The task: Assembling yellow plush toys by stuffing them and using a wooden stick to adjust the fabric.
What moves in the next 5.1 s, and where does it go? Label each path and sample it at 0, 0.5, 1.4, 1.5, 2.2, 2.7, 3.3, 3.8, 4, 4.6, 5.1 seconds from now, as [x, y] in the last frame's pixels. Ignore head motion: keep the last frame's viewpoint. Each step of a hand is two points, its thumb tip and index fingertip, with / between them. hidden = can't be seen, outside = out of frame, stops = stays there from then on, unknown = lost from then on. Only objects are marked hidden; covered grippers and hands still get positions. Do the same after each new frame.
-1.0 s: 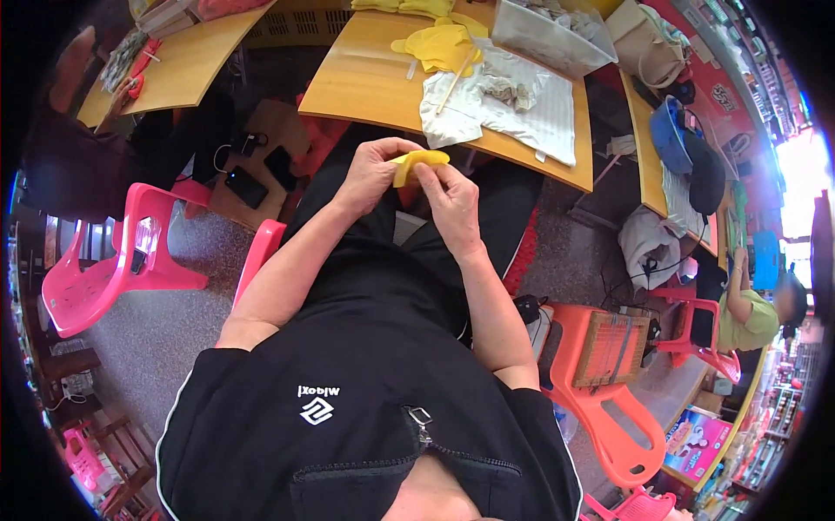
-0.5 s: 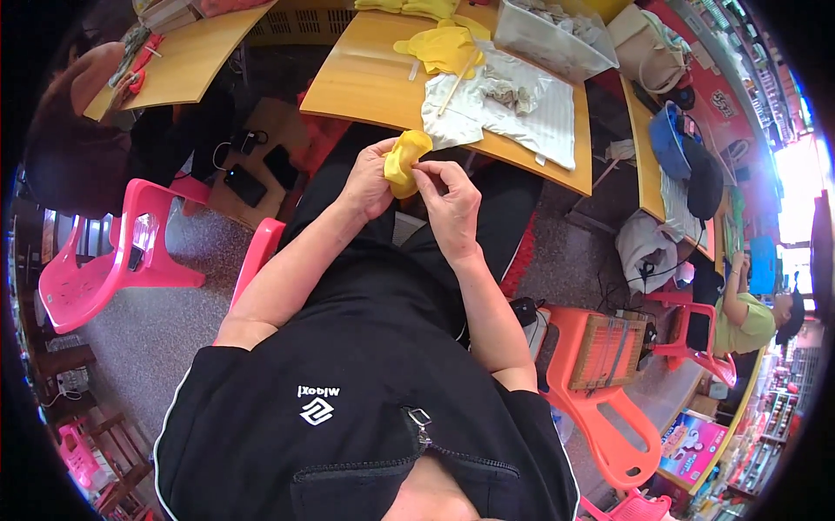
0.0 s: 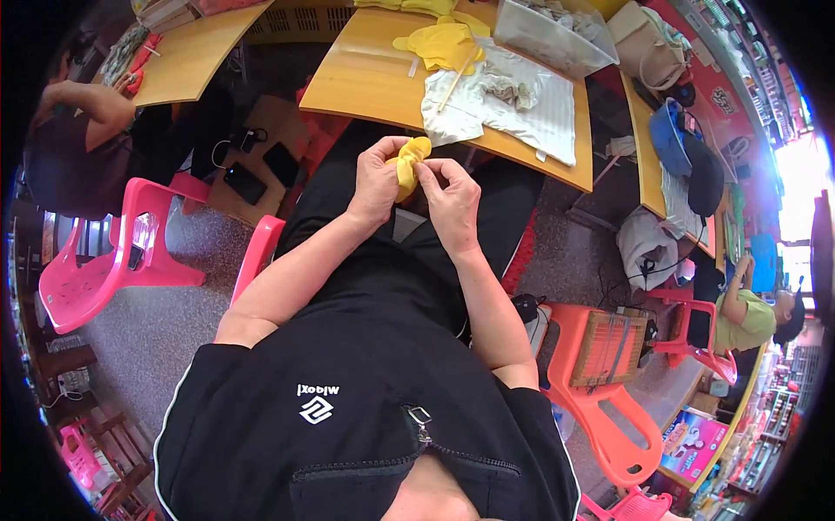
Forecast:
yellow fabric plush toy shell: [410, 162] [431, 169] [421, 178] [421, 177] [410, 162] [407, 162] [404, 166] [403, 167] [403, 167] [394, 152] [395, 158]
left hand: [418, 155]/[418, 146] [433, 169]/[435, 168] [418, 157]/[430, 160] [419, 163]/[431, 166] [416, 172]/[416, 164] [399, 161]/[398, 152] [412, 165]/[414, 151] [406, 169]/[410, 154] [406, 172]/[409, 160] [403, 149]/[409, 140] [404, 158]/[408, 152]
right hand: [420, 166]/[423, 166] [449, 160]/[448, 160] [432, 164]/[433, 160] [434, 164]/[434, 158] [426, 166]/[428, 169] [419, 168]/[420, 172] [402, 172]/[399, 182] [391, 177]/[391, 183] [386, 181]/[388, 186] [412, 167]/[417, 160] [406, 171]/[412, 163]

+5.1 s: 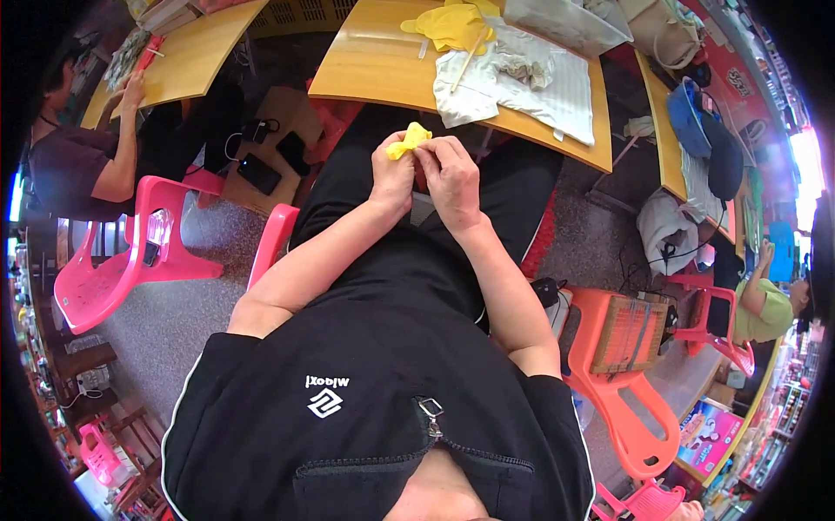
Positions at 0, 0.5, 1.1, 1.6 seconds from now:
yellow fabric plush toy shell: [408, 141] [422, 142] [423, 150] [415, 141]
left hand: [418, 140]/[422, 134] [425, 144]/[426, 142] [434, 149]/[438, 152] [416, 128]/[417, 132]
right hand: [420, 153]/[426, 145] [441, 139]/[443, 140] [437, 147]/[435, 146] [437, 148]/[440, 144]

